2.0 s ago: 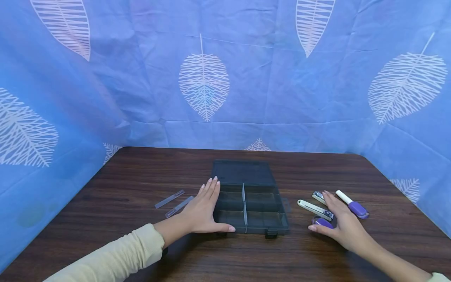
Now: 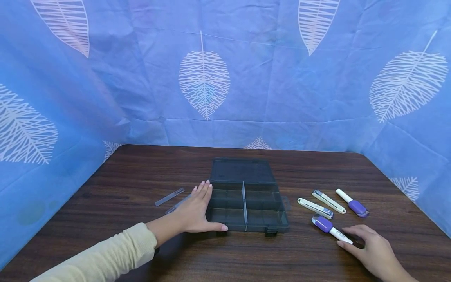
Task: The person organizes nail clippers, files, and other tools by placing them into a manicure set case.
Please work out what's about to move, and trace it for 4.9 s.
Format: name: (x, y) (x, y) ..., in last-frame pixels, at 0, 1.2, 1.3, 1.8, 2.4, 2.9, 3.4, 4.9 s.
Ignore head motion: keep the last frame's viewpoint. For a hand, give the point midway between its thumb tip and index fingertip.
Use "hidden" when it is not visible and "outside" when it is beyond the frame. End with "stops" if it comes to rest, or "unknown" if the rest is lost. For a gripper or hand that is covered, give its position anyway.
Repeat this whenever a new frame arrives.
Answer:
purple nail polish bottle with white cap: (332, 230) (325, 223) (323, 222) (312, 212) (297, 199) (277, 190) (263, 193) (260, 193)
right hand: (344, 236) (344, 232) (342, 230) (331, 220) (315, 204) (294, 194) (280, 194) (284, 185)

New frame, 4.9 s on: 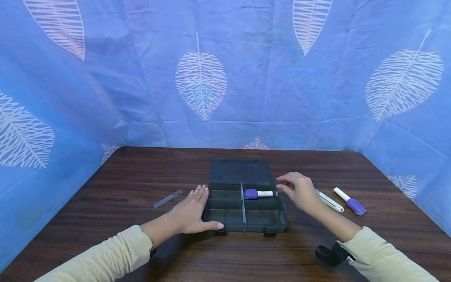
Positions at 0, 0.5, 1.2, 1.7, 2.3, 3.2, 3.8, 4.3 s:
cream nail clipper: (312, 207) (312, 207) (312, 207) (313, 207) (314, 209) (315, 209) (307, 204) (295, 203)
right hand: (282, 185) (301, 190) (329, 205) (331, 210) (332, 215) (333, 213) (326, 207) (314, 206)

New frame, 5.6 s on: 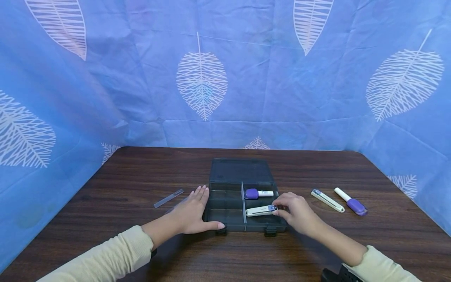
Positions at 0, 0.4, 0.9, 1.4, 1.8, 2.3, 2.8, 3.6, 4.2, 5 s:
right hand: (277, 210) (278, 215) (281, 215) (277, 212) (290, 199) (317, 192) (338, 198) (343, 208) (341, 209) (337, 213)

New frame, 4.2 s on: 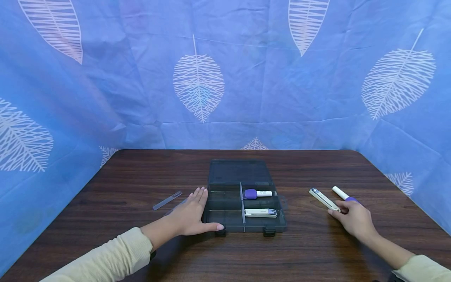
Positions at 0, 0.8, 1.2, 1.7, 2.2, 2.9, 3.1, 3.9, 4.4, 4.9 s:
cream nail clipper: (325, 200) (321, 203) (319, 205) (315, 203) (306, 196) (286, 200) (279, 204) (264, 216) (263, 218) (262, 219)
right hand: (338, 207) (335, 211) (334, 211) (332, 209) (322, 202) (302, 203) (296, 206) (279, 215) (279, 220) (278, 222)

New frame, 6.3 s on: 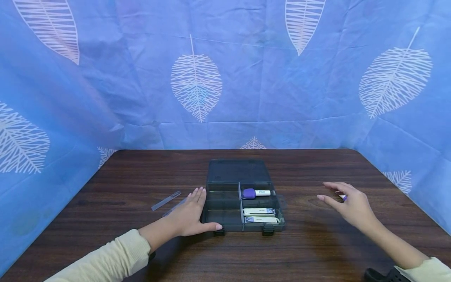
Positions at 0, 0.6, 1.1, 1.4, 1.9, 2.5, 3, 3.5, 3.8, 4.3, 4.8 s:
purple nail polish bottle with white cap: (344, 197) (344, 197) (346, 197) (345, 197) (342, 197) (329, 194) (316, 187) (295, 189) (286, 189) (269, 190) (260, 193)
right hand: (327, 191) (353, 195) (359, 200) (360, 202) (358, 203) (344, 199) (330, 194) (309, 193) (299, 191) (281, 191) (273, 191)

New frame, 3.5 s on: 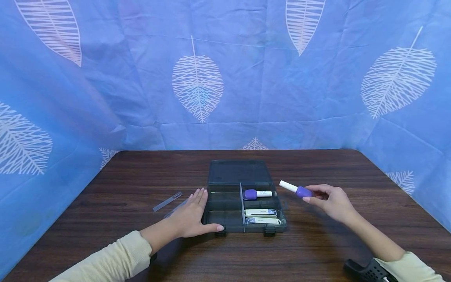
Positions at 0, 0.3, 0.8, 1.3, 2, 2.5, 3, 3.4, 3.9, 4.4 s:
purple nail polish bottle with white cap: (297, 190) (287, 190) (271, 191) (262, 194) (259, 198) stops
right hand: (311, 194) (301, 192) (283, 192) (274, 192) (271, 197) (268, 193) (277, 192) (280, 209) stops

